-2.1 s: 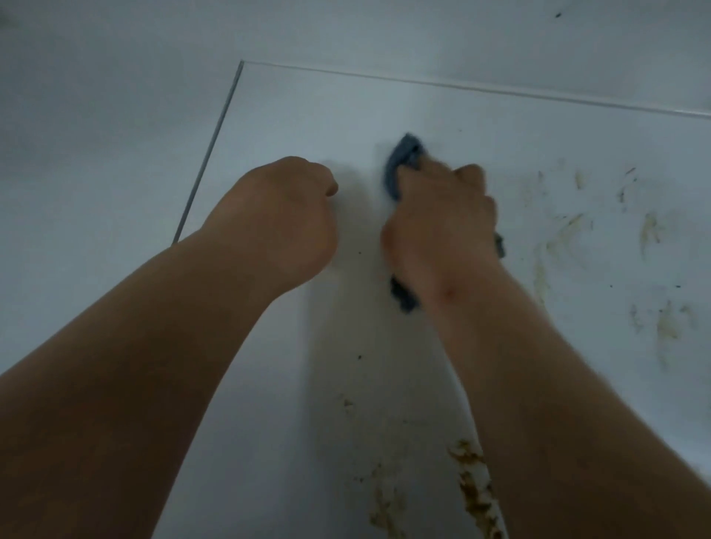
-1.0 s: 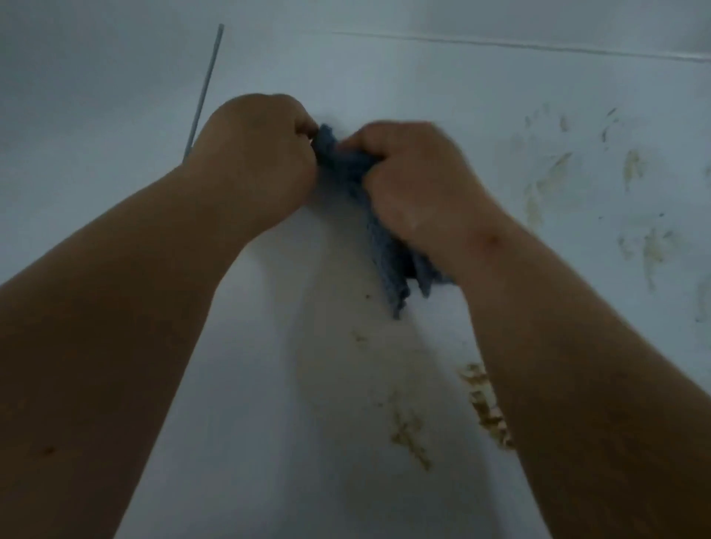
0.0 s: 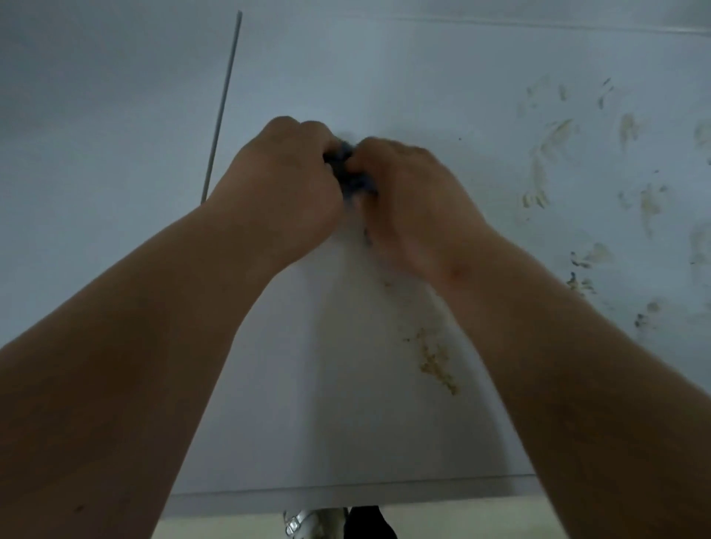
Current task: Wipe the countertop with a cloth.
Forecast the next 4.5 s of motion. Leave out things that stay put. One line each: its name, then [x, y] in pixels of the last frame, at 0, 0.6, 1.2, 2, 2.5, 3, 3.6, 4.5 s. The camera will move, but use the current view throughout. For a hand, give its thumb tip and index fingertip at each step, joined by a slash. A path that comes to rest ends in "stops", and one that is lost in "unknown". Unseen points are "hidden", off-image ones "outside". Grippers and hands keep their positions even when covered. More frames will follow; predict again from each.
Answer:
blue cloth: [350, 178] [350, 189] [364, 274] [369, 335] [432, 383] [493, 435] outside outside
left hand: [329, 159]/[342, 142] [320, 190]/[339, 170] [313, 251]/[330, 227] [348, 307]/[359, 289] [407, 370]/[401, 354] [476, 453]/[451, 427] outside [675, 455]/outside
right hand: [366, 184]/[348, 158] [370, 211]/[354, 188] [396, 272]/[358, 241] [408, 381]/[370, 348] [472, 433]/[427, 398] [546, 478]/[490, 440] outside outside

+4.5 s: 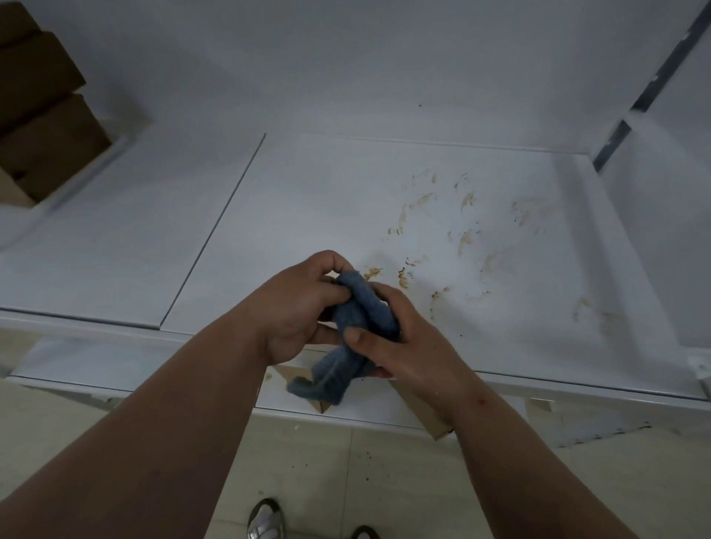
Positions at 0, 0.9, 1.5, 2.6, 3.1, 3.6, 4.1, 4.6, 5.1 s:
blue cloth: [353, 331] [386, 317] [372, 290] [375, 269] [380, 332] [400, 342] [402, 355] [398, 335] [400, 337]
left hand: [349, 297]/[359, 288] [305, 288]/[314, 283] [317, 285]/[326, 268] [327, 281]/[333, 257] [335, 284]/[337, 261] [342, 295]/[345, 273] [367, 302]/[375, 286] [382, 309]/[388, 303] [390, 302]/[396, 285]
right hand: [348, 324]/[353, 286] [399, 331]/[386, 306] [378, 313]/[377, 282] [377, 292]/[376, 256] [390, 294]/[390, 260] [412, 309]/[407, 272] [415, 332]/[411, 305] [401, 367]/[399, 334] [391, 371]/[384, 343]

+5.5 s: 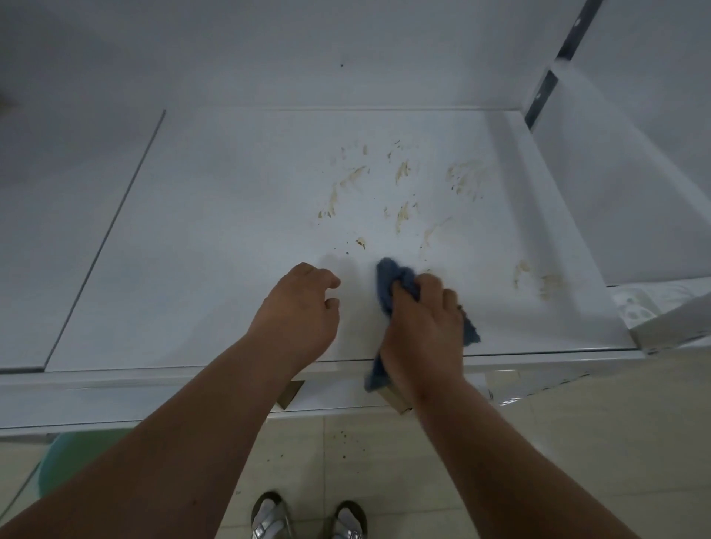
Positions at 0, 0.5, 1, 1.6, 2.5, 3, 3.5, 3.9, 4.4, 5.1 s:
blue cloth: [393, 291] [393, 285] [352, 308] [370, 299] [325, 303] [338, 300] [342, 304] [372, 314] [344, 336] [362, 379]
left hand: [333, 291]/[336, 272] [320, 282]/[321, 263] [299, 282]/[299, 262] [297, 279]/[297, 255] [299, 284]/[300, 287] [303, 291]/[307, 275] [298, 290]/[301, 267] [290, 307]/[306, 288] [310, 322]/[311, 317] [382, 289]/[375, 300]
right hand: [391, 334]/[396, 289] [402, 315]/[396, 280] [359, 275]/[350, 244] [386, 263]/[378, 236] [323, 371]/[315, 313] [332, 352]/[311, 314] [352, 347]/[338, 304] [383, 337]/[370, 319] [364, 361]/[346, 340] [372, 307]/[368, 324]

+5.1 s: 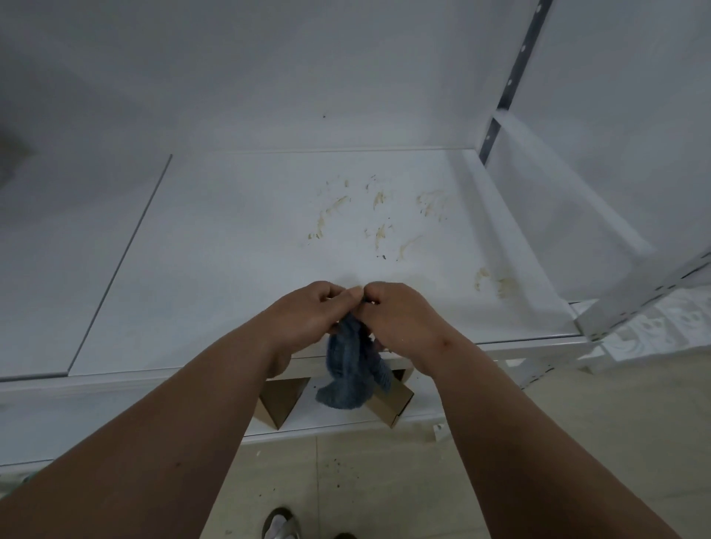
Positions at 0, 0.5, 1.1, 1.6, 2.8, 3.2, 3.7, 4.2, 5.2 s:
blue cloth: [350, 361] [354, 320] [353, 313] [359, 280] [316, 271] [333, 235] [355, 235] [355, 263] [397, 291]
left hand: [363, 284]/[358, 297] [343, 282]/[347, 276] [333, 247]/[336, 258] [331, 198]/[332, 186] [256, 258]/[272, 249] [257, 250]/[272, 242] [261, 264]/[273, 250] [276, 283]/[280, 272] [324, 289]/[328, 282]
right hand: [356, 301]/[353, 317] [363, 263]/[360, 259] [388, 262]/[392, 273] [399, 235]/[397, 214] [287, 297]/[267, 282] [319, 270]/[308, 245] [343, 258]/[339, 241] [354, 289]/[347, 282] [399, 312]/[389, 284]

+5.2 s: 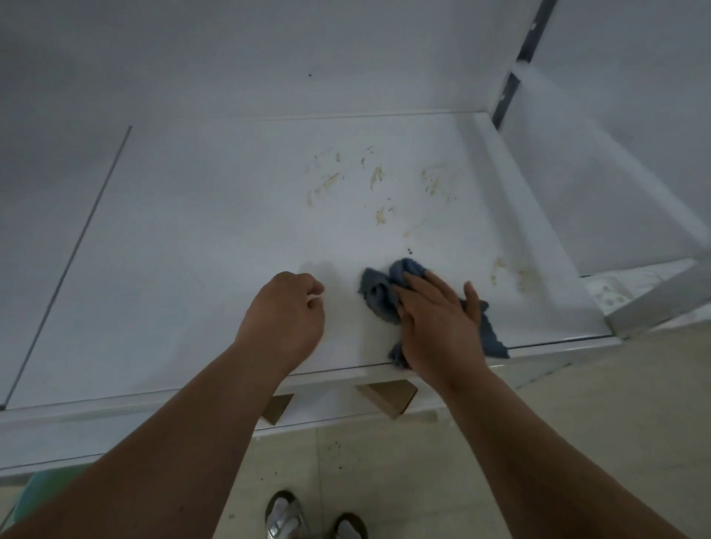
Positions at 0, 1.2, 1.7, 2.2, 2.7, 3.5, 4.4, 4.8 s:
blue cloth: [400, 289] [503, 293] [558, 289] [509, 275] [465, 265] [516, 226] [481, 235] [421, 235]
left hand: [314, 291]/[319, 281] [410, 282]/[417, 271] [448, 279]/[452, 270] [436, 263]/[439, 253] [415, 265]/[417, 254] [381, 269]/[385, 254] [368, 259]/[369, 238] [362, 231]/[359, 208]
right hand: [403, 314]/[390, 281] [490, 332]/[495, 301] [562, 327]/[561, 295] [522, 301]/[511, 258] [479, 297]/[457, 254] [504, 259]/[507, 214] [495, 271]/[476, 230] [436, 265]/[411, 235]

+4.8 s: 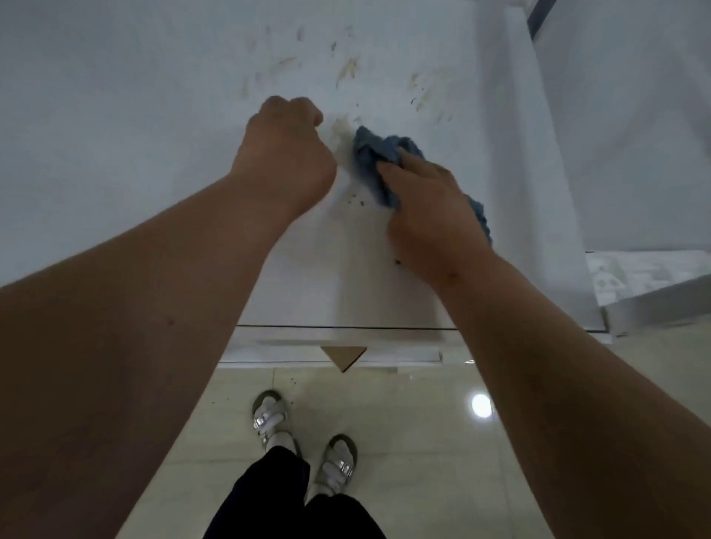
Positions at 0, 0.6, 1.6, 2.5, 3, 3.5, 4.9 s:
blue cloth: [389, 161] [446, 132] [450, 107] [419, 55] [410, 35] [424, 17] [470, 11]
left hand: [303, 140]/[308, 106] [324, 92]/[334, 72] [350, 53]/[367, 41] [374, 51]/[383, 43] [364, 31]/[370, 27] [360, 23]/[367, 19] outside
right hand: [401, 206]/[378, 161] [466, 171]/[448, 125] [459, 141]/[446, 99] [411, 96]/[413, 42] [405, 70]/[398, 32] [418, 58]/[415, 8] [480, 30]/[470, 12]

